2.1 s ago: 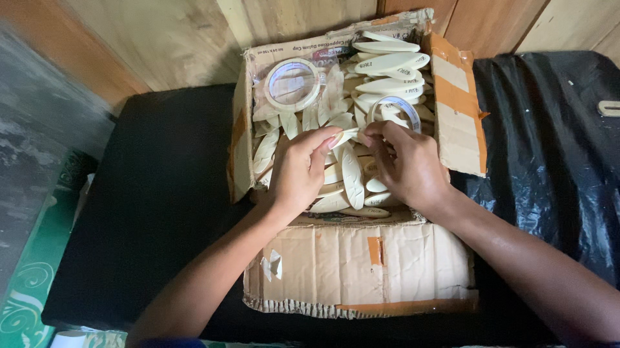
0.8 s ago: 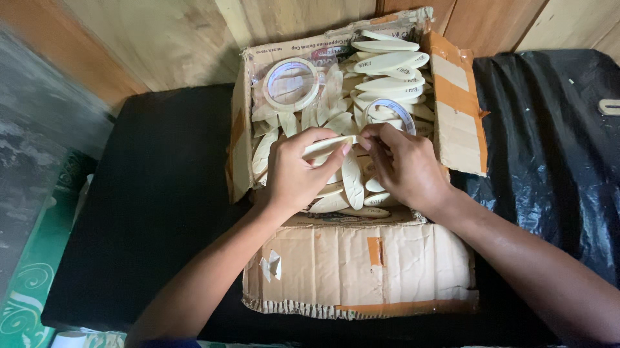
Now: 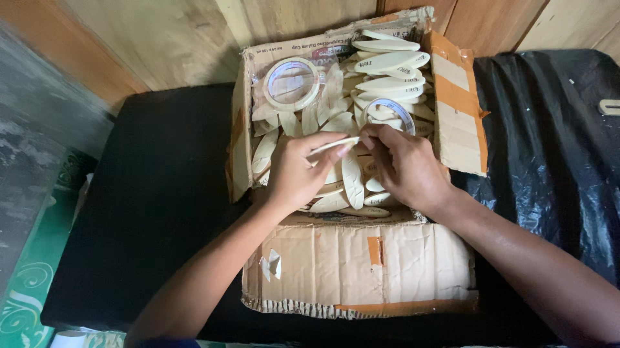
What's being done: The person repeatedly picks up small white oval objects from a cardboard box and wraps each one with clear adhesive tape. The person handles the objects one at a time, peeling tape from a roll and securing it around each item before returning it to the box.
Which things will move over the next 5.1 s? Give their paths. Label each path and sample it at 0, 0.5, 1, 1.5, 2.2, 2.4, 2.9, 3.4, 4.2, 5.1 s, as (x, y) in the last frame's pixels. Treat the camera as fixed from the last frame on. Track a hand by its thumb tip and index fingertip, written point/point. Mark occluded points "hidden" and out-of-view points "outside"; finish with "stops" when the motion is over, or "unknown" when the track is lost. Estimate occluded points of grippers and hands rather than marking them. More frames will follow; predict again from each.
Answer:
small white oval piece: (329, 147) (333, 149) (334, 149) (332, 149) (332, 151) (327, 150) (322, 144) (316, 137) (333, 140) (316, 148)
left hand: (340, 150)/(350, 141) (338, 151)/(352, 146) (341, 149)/(352, 144) (337, 146)/(349, 144) (345, 150)/(355, 155) (345, 147)/(352, 156) (329, 129)/(339, 149) (345, 148)/(337, 138) (322, 131)/(332, 124) (349, 151)/(350, 154)
right hand: (374, 140)/(367, 139) (369, 147)/(358, 137) (362, 146)/(355, 146) (370, 148)/(355, 142) (369, 149)/(359, 150) (363, 153)/(358, 157) (365, 147)/(364, 135) (366, 160)/(359, 114) (372, 143)/(380, 111) (360, 152)/(364, 153)

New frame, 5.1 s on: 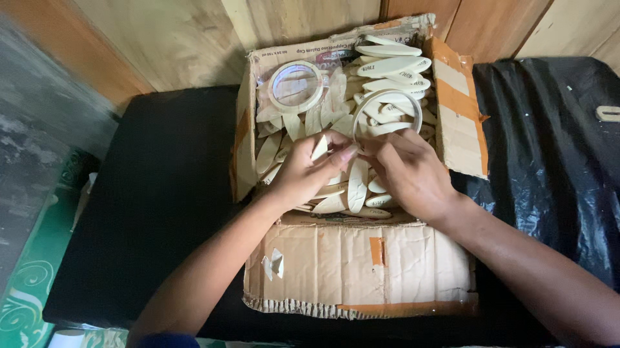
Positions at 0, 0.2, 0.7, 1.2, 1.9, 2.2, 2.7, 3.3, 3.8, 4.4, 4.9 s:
tape roll with blue-printed core: (387, 119) (394, 117) (372, 126) (388, 126) (398, 120) (394, 121) (394, 127) (394, 135) stops
small white oval piece: (320, 149) (321, 152) (316, 154) (318, 168) (313, 135) (315, 125) (329, 121) (352, 135) stops
left hand: (352, 152)/(353, 155) (363, 166)/(357, 127) (351, 149)/(349, 146) (356, 162)/(360, 168) (331, 132)/(317, 118) (316, 121)/(326, 114) (319, 126)/(322, 113) (338, 148)/(347, 129) (338, 147)/(348, 131) (338, 150)/(349, 133) (340, 151)/(353, 134)
right hand: (363, 153)/(367, 154) (376, 153)/(380, 149) (362, 161)/(374, 157) (371, 162)/(379, 147) (370, 137)/(367, 138) (374, 137)/(369, 140) (367, 146)/(385, 160) (367, 146)/(369, 145) (364, 148)/(367, 149) (368, 148)/(371, 149) (366, 147)/(373, 149)

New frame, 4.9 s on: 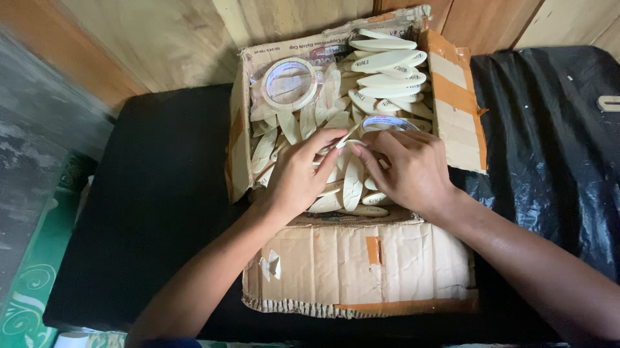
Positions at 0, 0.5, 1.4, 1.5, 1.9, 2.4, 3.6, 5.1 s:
small white oval piece: (349, 134) (350, 134) (351, 136) (352, 136) (351, 137) (350, 137) (341, 127) (332, 142)
left hand: (335, 149)/(346, 131) (339, 151)/(347, 132) (346, 161)/(347, 146) (346, 166)/(346, 147) (341, 162)/(342, 149) (347, 157)/(347, 138) (324, 143)/(335, 128) (331, 144)/(340, 134)
right hand: (360, 145)/(368, 146) (362, 144)/(368, 144) (362, 147)/(369, 149) (362, 148)/(369, 148) (362, 147)/(370, 149) (363, 147)/(364, 148) (360, 147)/(355, 129) (367, 138)/(370, 139)

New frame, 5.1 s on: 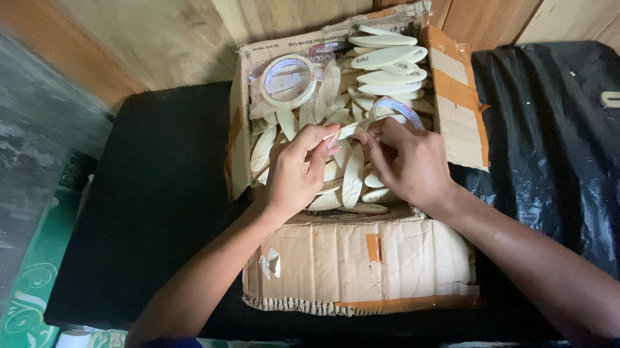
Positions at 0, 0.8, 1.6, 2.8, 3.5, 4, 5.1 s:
left hand: (331, 141)/(340, 132) (328, 144)/(341, 132) (344, 158)/(343, 134) (325, 135)/(337, 125) (327, 141)/(342, 129) (340, 148)/(342, 136) (323, 141)/(342, 128)
right hand: (367, 136)/(370, 136) (369, 133)/(379, 117) (362, 138)/(361, 131) (373, 134)/(369, 129) (376, 134)/(368, 124) (372, 138)/(355, 130) (369, 137)/(363, 107)

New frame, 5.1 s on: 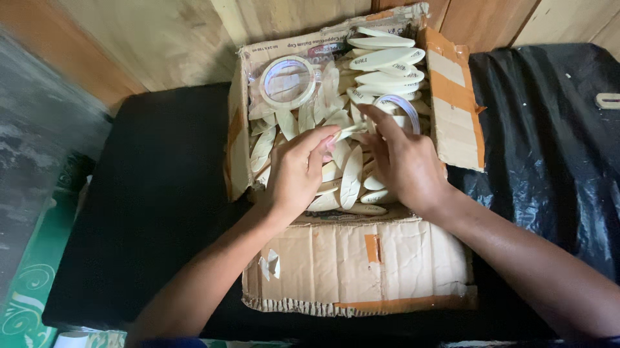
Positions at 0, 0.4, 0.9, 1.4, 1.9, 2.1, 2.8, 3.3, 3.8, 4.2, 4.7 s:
left hand: (323, 142)/(341, 129) (316, 139)/(337, 128) (321, 139)/(339, 129) (335, 141)/(344, 130) (330, 142)/(343, 129) (329, 144)/(346, 134) (319, 138)/(337, 127) (320, 139)/(342, 127) (325, 138)/(341, 129) (337, 144)/(343, 134) (339, 147)/(347, 133)
right hand: (368, 137)/(362, 108) (364, 135)/(364, 130) (364, 135)/(366, 130) (369, 136)/(360, 129) (364, 140)/(357, 135) (362, 143)/(353, 136) (359, 140)/(359, 140) (365, 138)/(362, 134) (366, 134)/(361, 130) (364, 139)/(359, 135) (361, 138)/(358, 136)

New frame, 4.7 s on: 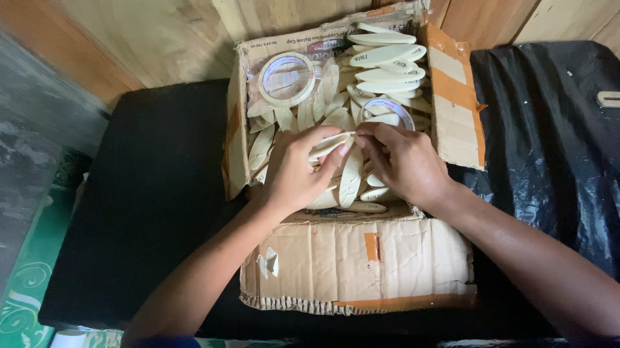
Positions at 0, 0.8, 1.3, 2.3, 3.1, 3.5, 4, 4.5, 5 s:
tape roll with blue-printed core: (387, 121) (382, 120) (379, 117) (381, 118) (382, 127) (452, 85) (402, 99) (375, 117) (368, 111)
small white oval piece: (329, 145) (336, 146) (338, 161) (307, 140) (328, 123) (383, 108) hidden hidden hidden
left hand: (339, 145)/(347, 131) (338, 141)/(344, 139) (350, 162)/(356, 169) (329, 133)/(326, 148) (304, 136)/(332, 129) (354, 124)/(390, 102) (346, 88)/(359, 69) (343, 141)/(343, 117) (338, 144)/(343, 149)
right hand: (361, 136)/(358, 135) (357, 145)/(349, 139) (365, 153)/(360, 161) (364, 142)/(364, 137) (356, 151)/(354, 147) (410, 124)/(424, 99) (376, 141)/(384, 106) (363, 153)/(356, 101) (359, 149)/(345, 107)

